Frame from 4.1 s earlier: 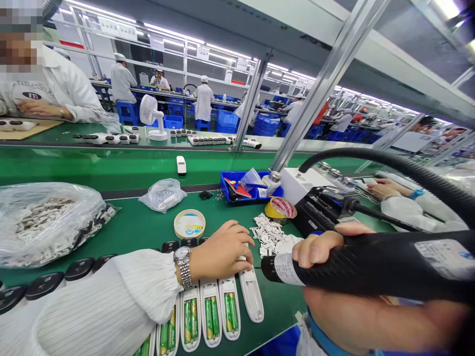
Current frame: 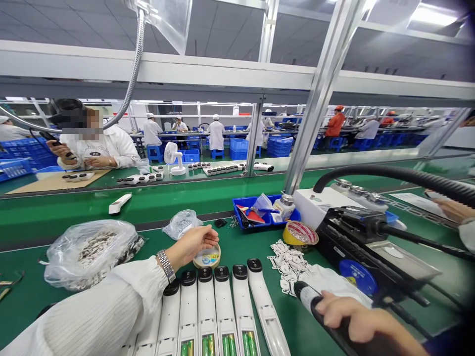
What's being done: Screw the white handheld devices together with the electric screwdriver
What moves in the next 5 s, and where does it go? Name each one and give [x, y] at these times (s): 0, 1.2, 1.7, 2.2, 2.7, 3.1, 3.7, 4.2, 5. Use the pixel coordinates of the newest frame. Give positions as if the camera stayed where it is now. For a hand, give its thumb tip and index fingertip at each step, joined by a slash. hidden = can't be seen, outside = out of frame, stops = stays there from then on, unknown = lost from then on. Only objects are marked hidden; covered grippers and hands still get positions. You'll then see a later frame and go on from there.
white handheld thermometer: hidden [16, 354] outside outside outside outside outside outside outside
white handheld thermometer with circuit board: [266, 307] [258, 283] [208, 291] stops
left hand: [213, 223]/[217, 236] [277, 275]/[266, 254] [42, 312]/[52, 294] outside outside outside outside outside outside

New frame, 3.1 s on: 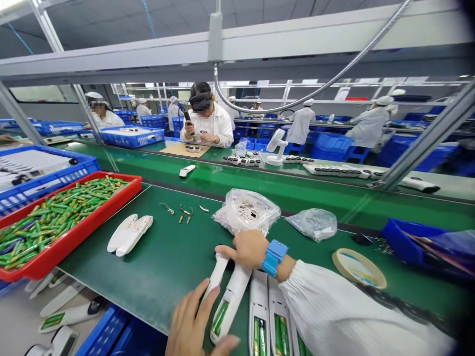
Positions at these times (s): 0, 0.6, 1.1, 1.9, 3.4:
white handheld thermometer: [216, 277] [214, 270] [208, 263] [208, 260] [170, 166]
white handheld thermometer: [232, 299] [232, 287] [219, 273] [221, 266] [178, 166]
white handheld thermometer: [258, 316] [253, 298] [242, 296] [236, 285] [187, 168]
left hand: [224, 325]/[217, 290] [222, 318]/[215, 290] [215, 302]/[211, 278] [228, 305]/[219, 301] [288, 289]/[286, 266]
right hand: [220, 243]/[240, 253] [255, 264]/[247, 258] [241, 255]/[255, 271] unknown

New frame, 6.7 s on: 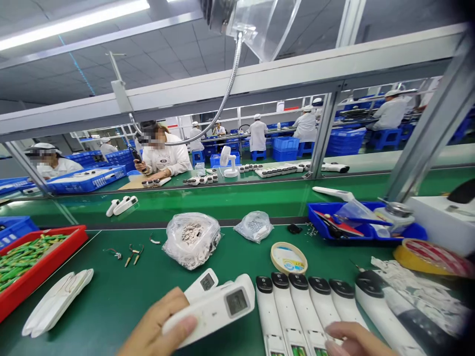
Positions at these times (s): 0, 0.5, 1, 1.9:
white handheld thermometer: [194, 291] [208, 179] [205, 203] [169, 205]
white handheld thermometer: [208, 302] [213, 179] [209, 201] [179, 201]
white handheld thermometer: [214, 312] [218, 180] [213, 199] [184, 203]
white handheld thermometer: [270, 318] [270, 318] [270, 318] [237, 309]
left hand: [195, 320]/[198, 332] [217, 183]/[211, 187] [223, 192]/[219, 188] [226, 335]/[235, 316]

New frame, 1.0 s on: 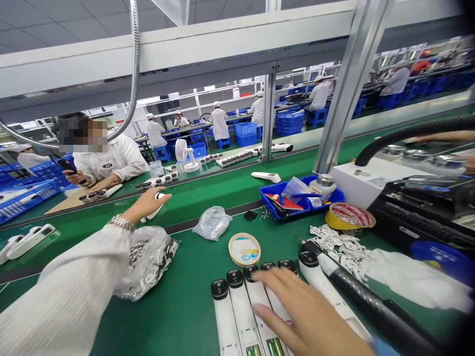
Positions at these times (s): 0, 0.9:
white handheld thermometer: [148, 212] [91, 229]
white handheld thermometer: [153, 209] [108, 220]
white handheld thermometer: [157, 206] [116, 220]
white handheld thermometer: [225, 321] [193, 326]
left hand: [170, 194]/[167, 189] outside/[191, 335]
right hand: [259, 301]/[252, 280] [215, 298]/[224, 284]

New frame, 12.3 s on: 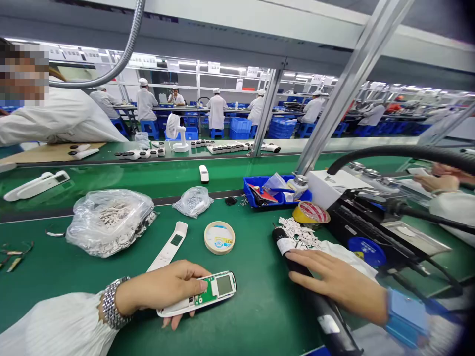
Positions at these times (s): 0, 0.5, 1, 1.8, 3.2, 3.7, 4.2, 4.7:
black electric screwdriver: [312, 292] [353, 233] [290, 234] [291, 238] [326, 249] [356, 237] [397, 244] [344, 272]
white handheld thermometer with circuit board: [200, 295] [199, 277] [200, 274] [199, 274] [198, 274] [210, 280] [217, 283] [214, 284]
left hand: [216, 281]/[222, 284] [210, 269]/[216, 273] [211, 268]/[212, 265] [208, 269]/[204, 270] [210, 270]/[207, 266] [225, 260]/[212, 276] [229, 264]/[215, 275] [227, 267]/[212, 280]
right hand: [315, 273]/[291, 277] [387, 233]/[326, 201] [306, 240]/[268, 225] [307, 251]/[268, 231] [351, 270]/[294, 239] [373, 244]/[321, 214] [412, 258]/[336, 219] [369, 287]/[307, 242]

